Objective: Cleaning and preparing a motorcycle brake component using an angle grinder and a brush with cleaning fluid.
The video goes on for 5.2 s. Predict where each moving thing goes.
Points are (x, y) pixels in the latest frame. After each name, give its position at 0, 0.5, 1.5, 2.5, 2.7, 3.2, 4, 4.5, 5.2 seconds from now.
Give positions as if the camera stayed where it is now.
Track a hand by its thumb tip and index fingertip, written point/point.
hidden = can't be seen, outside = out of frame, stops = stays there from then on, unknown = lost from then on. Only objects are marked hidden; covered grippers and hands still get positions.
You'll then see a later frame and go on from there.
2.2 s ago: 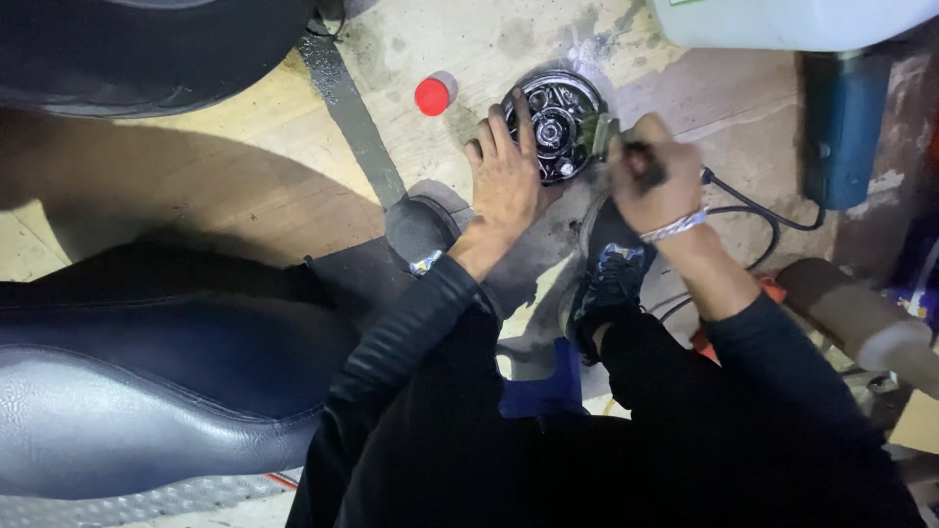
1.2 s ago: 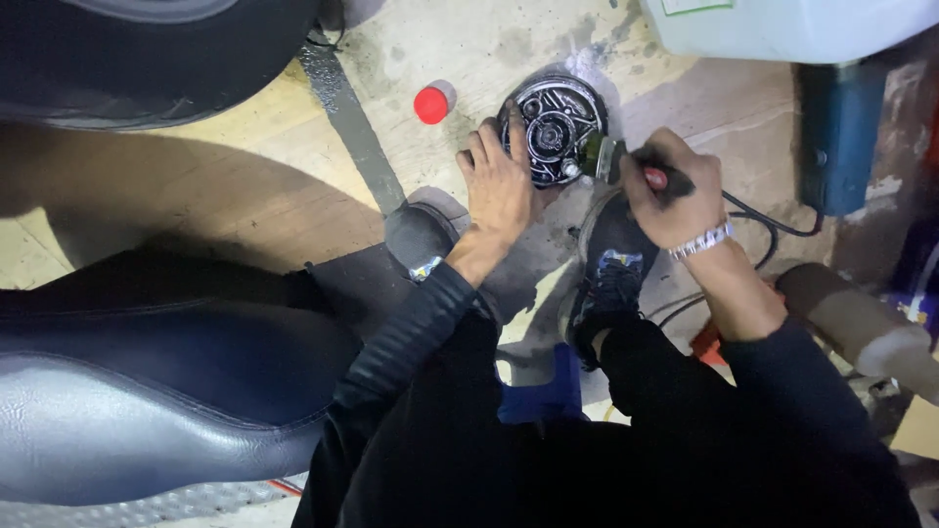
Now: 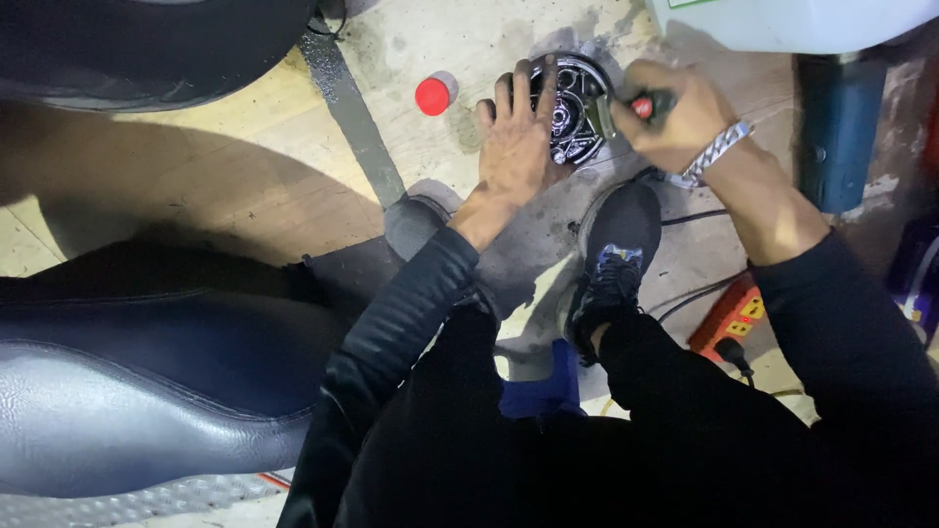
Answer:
round black metal brake plate: (562, 111) (562, 113) (562, 118) (561, 117) (565, 118) (567, 123) (569, 123) stops
paintbrush with black and red handle: (627, 111) (636, 100) (634, 84) (639, 88) (647, 89) (634, 130) (636, 124) (647, 121) (612, 141)
left hand: (568, 170)/(547, 55) (562, 171)/(560, 53) (554, 176)/(565, 58) (557, 178)/(566, 57) (539, 160)/(568, 58) (545, 160)/(565, 65) (575, 182)/(565, 64) (566, 183)/(556, 68) (562, 187)/(551, 79)
right hand: (621, 107)/(634, 109) (627, 99)/(641, 97) (624, 81)/(639, 77) (628, 86)/(642, 82) (639, 82)/(651, 80) (626, 123)/(641, 125) (627, 119)/(644, 121) (632, 124)/(658, 124) (597, 143)/(610, 141)

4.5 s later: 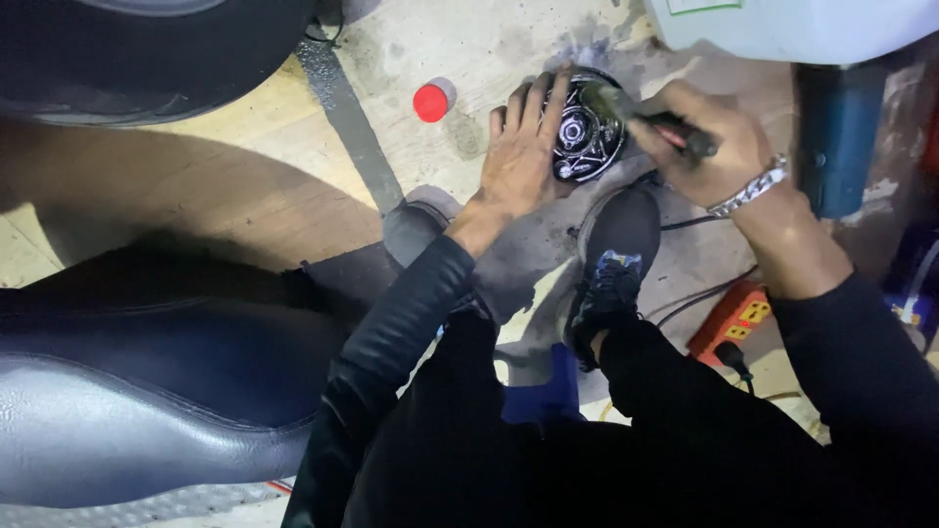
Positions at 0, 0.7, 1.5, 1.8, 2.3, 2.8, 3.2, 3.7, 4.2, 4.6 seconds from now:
paintbrush with black and red handle: (651, 122) (616, 142) (609, 144) (600, 166) (661, 144) (612, 150) (682, 144) (695, 156) (716, 148) (721, 149)
left hand: (569, 184)/(559, 68) (565, 188)/(554, 79) (563, 195)/(562, 77) (568, 191)/(563, 76) (570, 195)/(558, 80) (572, 193)/(561, 83) (571, 195)/(561, 84) (575, 191)/(550, 90) (582, 191)/(549, 90) (563, 199)/(516, 101)
right hand: (637, 125)/(663, 125) (600, 144)/(614, 143) (644, 158)/(598, 147) (584, 178)/(614, 173) (672, 127)/(662, 132) (603, 162)/(594, 148) (671, 137)/(671, 136) (697, 148)/(690, 142) (720, 145)/(713, 130) (726, 146)/(721, 133)

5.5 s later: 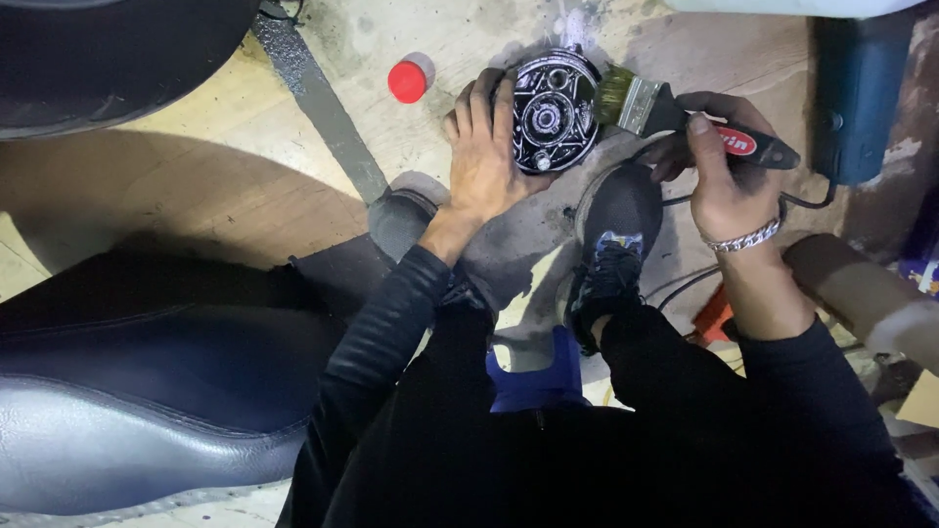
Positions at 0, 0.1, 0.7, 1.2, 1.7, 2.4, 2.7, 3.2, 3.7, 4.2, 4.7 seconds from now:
paintbrush with black and red handle: (693, 125) (689, 124) (683, 131) (595, 141) (573, 117) (602, 127) (597, 124) (573, 132) (559, 129) (591, 99) (551, 89)
left hand: (558, 170)/(508, 74) (558, 171)/(510, 72) (562, 170)/(506, 67) (560, 169)/(510, 70) (558, 173)/(512, 75) (561, 178)/(508, 77) (527, 170)/(497, 91) (505, 120)/(507, 112) (507, 114)/(507, 113) (497, 122)/(497, 115) (496, 124)/(497, 112)
right hand: (699, 121)/(688, 104) (695, 121)/(684, 104) (688, 125)/(680, 107) (588, 145)/(584, 122) (581, 124)/(571, 112) (593, 129)/(594, 107) (588, 121)/(591, 103) (565, 126)/(563, 124) (545, 119)/(554, 129) (591, 95)/(597, 108) (573, 99)/(567, 97)

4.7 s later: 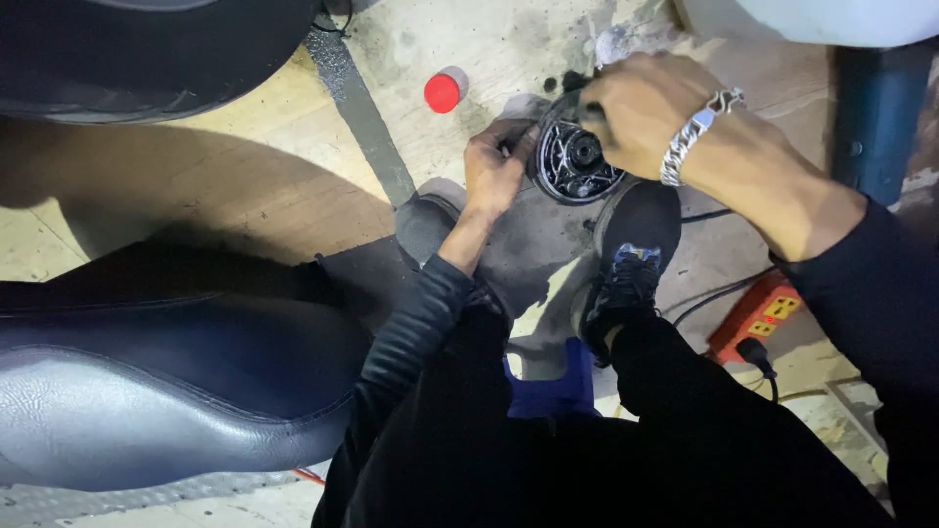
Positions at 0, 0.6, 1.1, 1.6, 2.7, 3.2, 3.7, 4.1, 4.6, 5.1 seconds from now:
round black metal brake plate: (581, 147) (571, 136) (569, 138) (569, 131) (554, 128) stops
paintbrush with black and red handle: (590, 107) (649, 121) (635, 124) (638, 112) (643, 180) (657, 177) (654, 179) (656, 173) (653, 178) (656, 144)
left hand: (531, 137)/(532, 126) (515, 130)/(517, 122) (514, 133)/(514, 122) (513, 132)/(510, 122) (505, 168)/(504, 162) (537, 186)/(495, 129) (552, 174)/(548, 73) (544, 166)/(550, 71) (552, 183)/(546, 76) (541, 178)/(554, 74)
right hand: (610, 119)/(605, 116) (640, 113)/(650, 120) (636, 125)/(631, 115) (632, 111)/(635, 104) (641, 177)/(640, 177) (656, 173)/(653, 175) (651, 176)/(653, 169) (645, 169)/(647, 167) (649, 181)/(652, 171) (648, 139)/(658, 143)

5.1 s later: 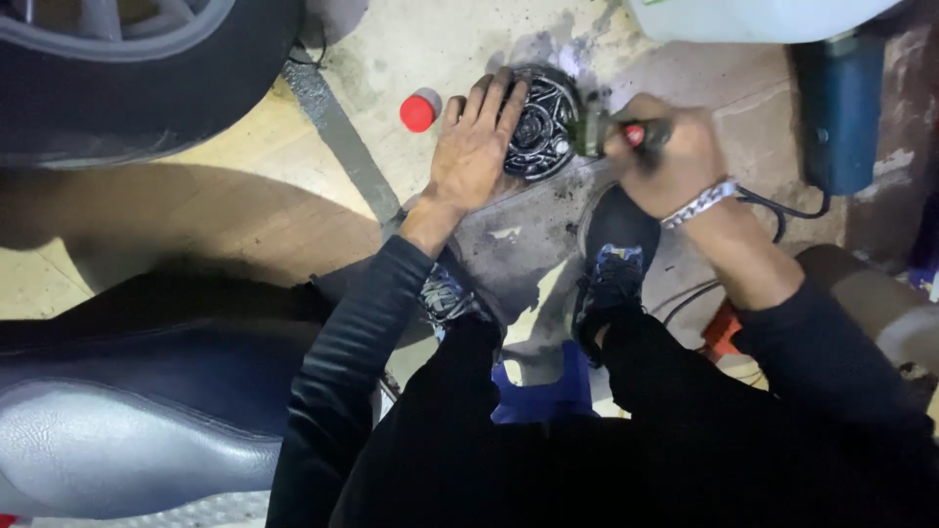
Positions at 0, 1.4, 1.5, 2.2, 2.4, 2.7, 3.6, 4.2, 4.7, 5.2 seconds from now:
paintbrush with black and red handle: (619, 135) (610, 105) (605, 100) (613, 87) (613, 101) (614, 173) (601, 107) (594, 81) (599, 89) (665, 178)
left hand: (518, 178)/(519, 75) (511, 185)/(530, 78) (512, 183)/(529, 75) (529, 182)/(510, 82) (532, 181)/(505, 81) (533, 181)/(500, 84) (534, 177)/(496, 81) (529, 179)/(501, 82) (530, 183)/(495, 83) (517, 145)/(466, 76)
right hand: (611, 132)/(621, 134) (605, 103)/(611, 101) (603, 96)/(616, 103) (608, 82)/(611, 77) (609, 97)/(615, 104) (610, 174)/(616, 165) (593, 106)/(594, 107) (591, 77)/(613, 86) (597, 90)/(590, 85) (651, 175)/(648, 164)

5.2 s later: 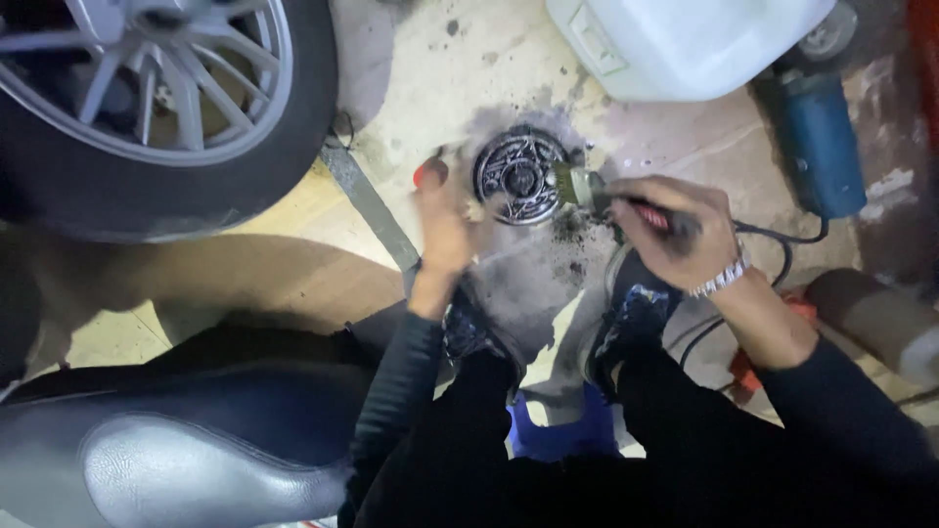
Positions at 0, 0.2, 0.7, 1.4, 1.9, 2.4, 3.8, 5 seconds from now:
paintbrush with black and red handle: (624, 202) (645, 211) outside outside outside outside (610, 182) (570, 158)
white plastic jerrycan: (682, 38) (682, 38) (682, 38) outside outside outside (671, 56) (671, 56)
left hand: (513, 191)/(463, 141) (431, 197)/(417, 159) outside outside outside outside (532, 228)/(491, 150) (531, 224)/(512, 130)
right hand: (612, 201)/(607, 193) (634, 220)/(634, 198) outside outside outside outside (596, 182)/(601, 172) (580, 174)/(568, 156)

